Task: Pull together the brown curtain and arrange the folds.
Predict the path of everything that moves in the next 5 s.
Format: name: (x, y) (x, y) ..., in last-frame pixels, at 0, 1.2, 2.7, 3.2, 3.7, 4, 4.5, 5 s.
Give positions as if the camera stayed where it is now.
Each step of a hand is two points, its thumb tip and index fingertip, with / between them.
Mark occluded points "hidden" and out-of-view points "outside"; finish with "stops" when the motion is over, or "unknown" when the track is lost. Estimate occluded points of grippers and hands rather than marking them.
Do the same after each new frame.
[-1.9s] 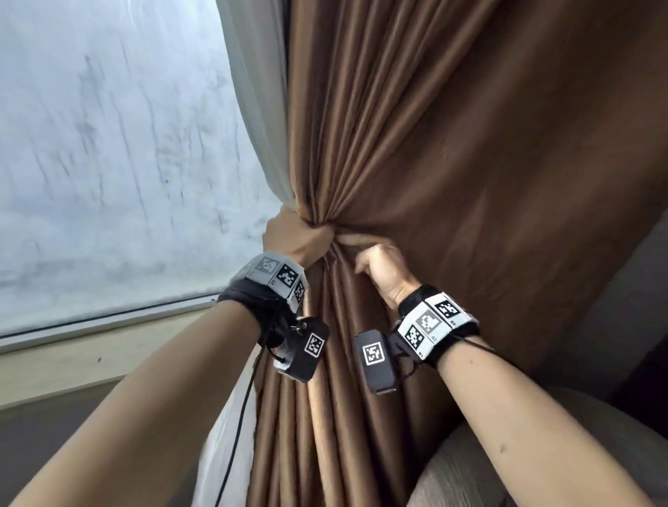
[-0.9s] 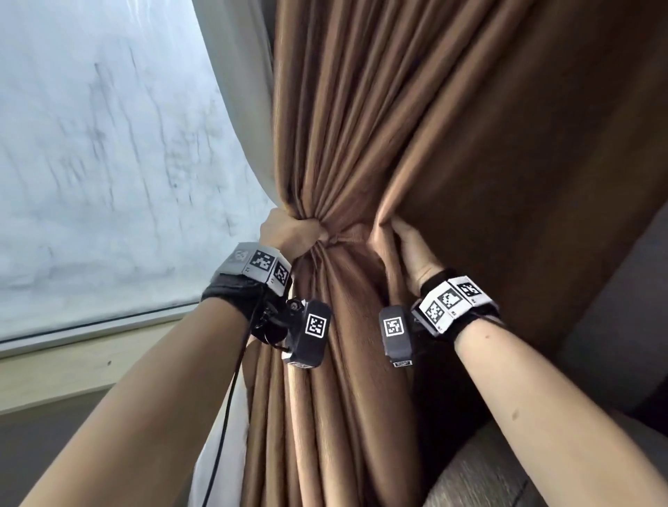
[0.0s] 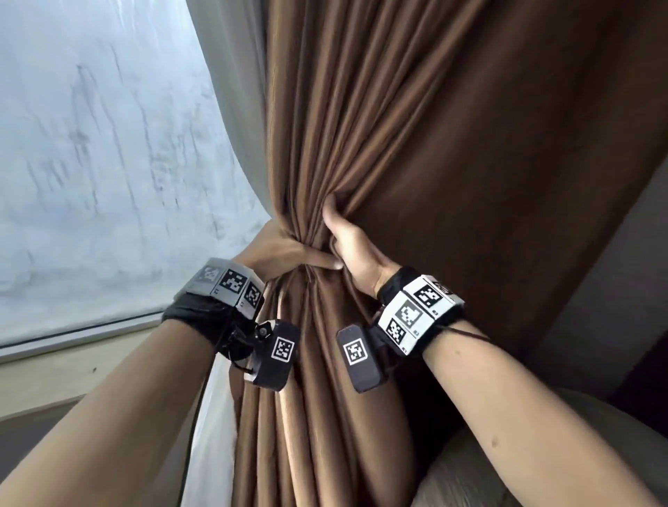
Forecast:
brown curtain with sheer lining: (350, 220) (326, 223) (345, 229) (343, 234) (345, 227) (350, 224) (351, 221) (370, 222)
left hand: (344, 265)/(333, 208) (298, 256)/(303, 237) (312, 255)/(308, 236) (321, 277)/(326, 235) (310, 256)/(307, 234) (321, 262)/(322, 232) (355, 222)/(319, 209) (341, 224)/(313, 219)
right hand: (313, 191)/(301, 208) (368, 230)/(368, 220) (343, 223)/(369, 219) (373, 245)/(365, 248) (389, 237)/(392, 250) (351, 247)/(345, 234) (340, 272)/(323, 244) (415, 244)/(423, 248)

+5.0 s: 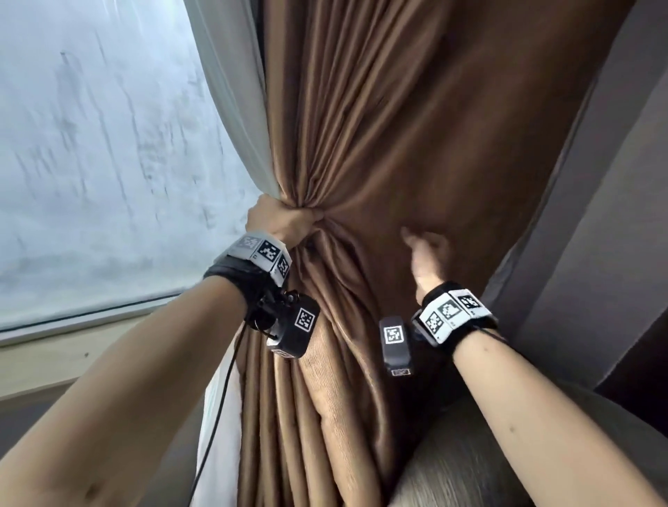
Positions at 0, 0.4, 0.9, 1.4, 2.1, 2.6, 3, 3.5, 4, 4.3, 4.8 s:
brown curtain with sheer lining: (355, 209) (352, 201) (342, 207) (349, 206) (342, 207) (342, 212) (331, 214) (339, 224) (357, 215) (355, 215) (363, 219)
left hand: (324, 210)/(299, 207) (314, 212)/(288, 208) (313, 210)/(287, 202) (316, 212)/(293, 205) (333, 222)/(309, 205) (328, 230)/(315, 212) (345, 229)/(328, 202) (350, 250)/(357, 230) (363, 233)/(348, 219) (365, 229)/(358, 219) (364, 251)/(376, 240)
right hand: (400, 232)/(408, 235) (440, 223)/(499, 253) (389, 235)/(387, 226) (407, 204)/(382, 208) (364, 222)/(359, 222) (369, 225)/(371, 229) (331, 253)/(316, 238) (332, 261)/(324, 254) (338, 247)/(353, 234) (335, 266)/(330, 231) (316, 250)/(342, 231)

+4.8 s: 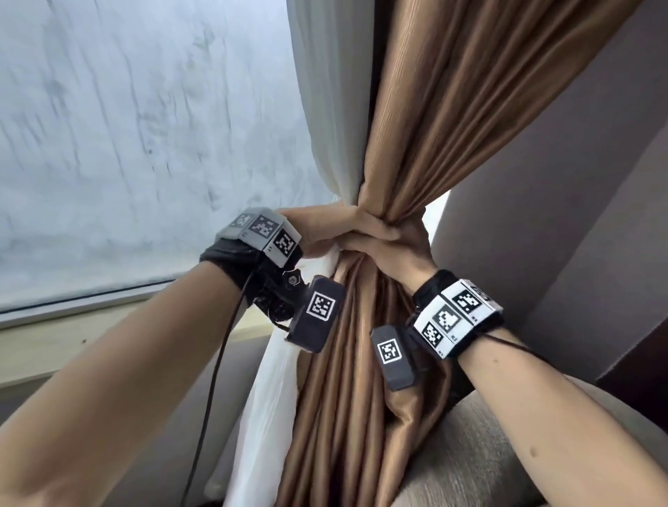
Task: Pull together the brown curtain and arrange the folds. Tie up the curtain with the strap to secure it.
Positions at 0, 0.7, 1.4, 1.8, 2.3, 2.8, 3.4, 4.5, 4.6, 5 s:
brown curtain with sheer lining: (388, 209) (388, 214) (383, 213) (393, 215) (395, 217) stops
brown fabric tieback strap: hidden hidden (305, 326) (312, 319) (314, 313) (297, 300) (297, 296) (310, 275) (328, 280) (325, 245)
left hand: (391, 245)/(402, 233) (339, 262)/(352, 253) (334, 303)/(329, 283) (327, 300)/(329, 287) (317, 269)/(338, 269) (308, 259)/(321, 254) (343, 256)/(321, 269) (286, 268)/(283, 254) (316, 292)/(318, 284) (294, 206)/(293, 212)
right hand: (335, 241)/(362, 220) (328, 224)/(375, 211) (352, 212)/(405, 207) (359, 216)/(413, 209) (362, 220)/(412, 209) (362, 222)/(409, 209) (360, 221)/(406, 210) (366, 226)/(401, 218) stops

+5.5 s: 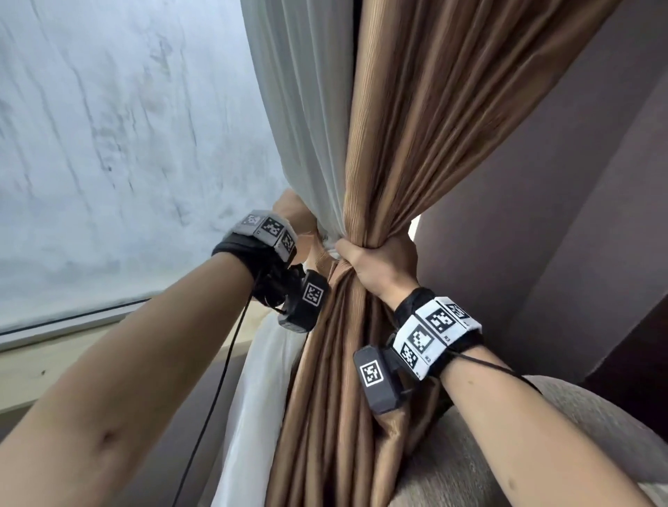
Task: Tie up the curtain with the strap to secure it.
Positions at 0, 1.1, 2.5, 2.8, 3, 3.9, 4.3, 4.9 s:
brown curtain with sheer lining: (371, 232) (366, 226) hidden (365, 216) (355, 209) (364, 212) (354, 212) (362, 230)
brown fabric tieback strap: (315, 254) (302, 276) hidden (385, 245) (380, 224) (404, 229) (387, 289) (393, 290)
left hand: (314, 227)/(314, 217) (381, 242)/(367, 202) unknown
right hand: (328, 237)/(367, 225) (383, 248)/(365, 232) unknown

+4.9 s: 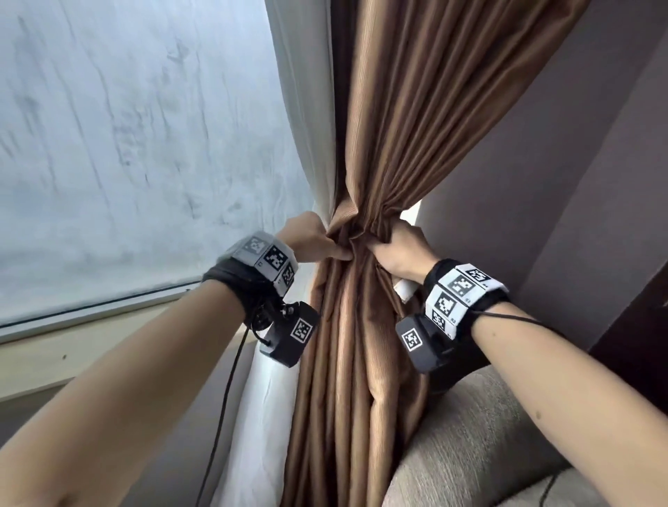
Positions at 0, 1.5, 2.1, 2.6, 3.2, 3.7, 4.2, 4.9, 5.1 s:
brown curtain with sheer lining: (367, 217) (390, 207) (396, 205) (407, 216) stops
brown fabric tieback strap: (397, 274) (375, 259) (371, 251) (397, 256) (383, 259) (382, 262) (388, 265) (383, 256) (381, 256)
left hand: (350, 258)/(329, 255) (355, 242)/(351, 253) (368, 253)/(373, 222) (386, 261)/(386, 234) (380, 264)/(360, 249) (381, 262)/(364, 253) (393, 240)/(372, 266) (383, 234)/(378, 264) (392, 245)/(384, 268)
right hand: (360, 233)/(370, 224) (342, 238)/(371, 232) (374, 239)/(383, 238) (389, 241)/(399, 242) (381, 249)/(391, 244) (381, 264)/(386, 267) (390, 265)/(397, 269) (380, 243)/(383, 250) (384, 240)/(389, 252)

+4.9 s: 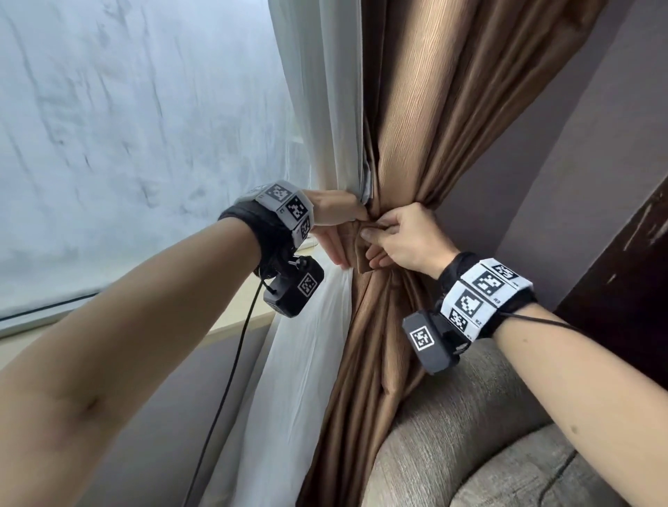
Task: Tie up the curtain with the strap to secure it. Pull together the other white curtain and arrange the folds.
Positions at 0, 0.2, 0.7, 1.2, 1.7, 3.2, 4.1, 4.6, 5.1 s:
brown fabric tieback strap: (365, 247) (363, 247) (371, 233) (377, 229) (376, 238) hidden hidden hidden hidden
left hand: (365, 223)/(359, 254) (374, 235)/(366, 259) (362, 218)/(350, 239) (364, 218)/(349, 242) (338, 189)/(327, 202) unknown
right hand: (362, 232)/(365, 240) (365, 229)/(371, 241) (345, 267)/(381, 261) (333, 255)/(349, 253) (312, 276)/(332, 293) unknown

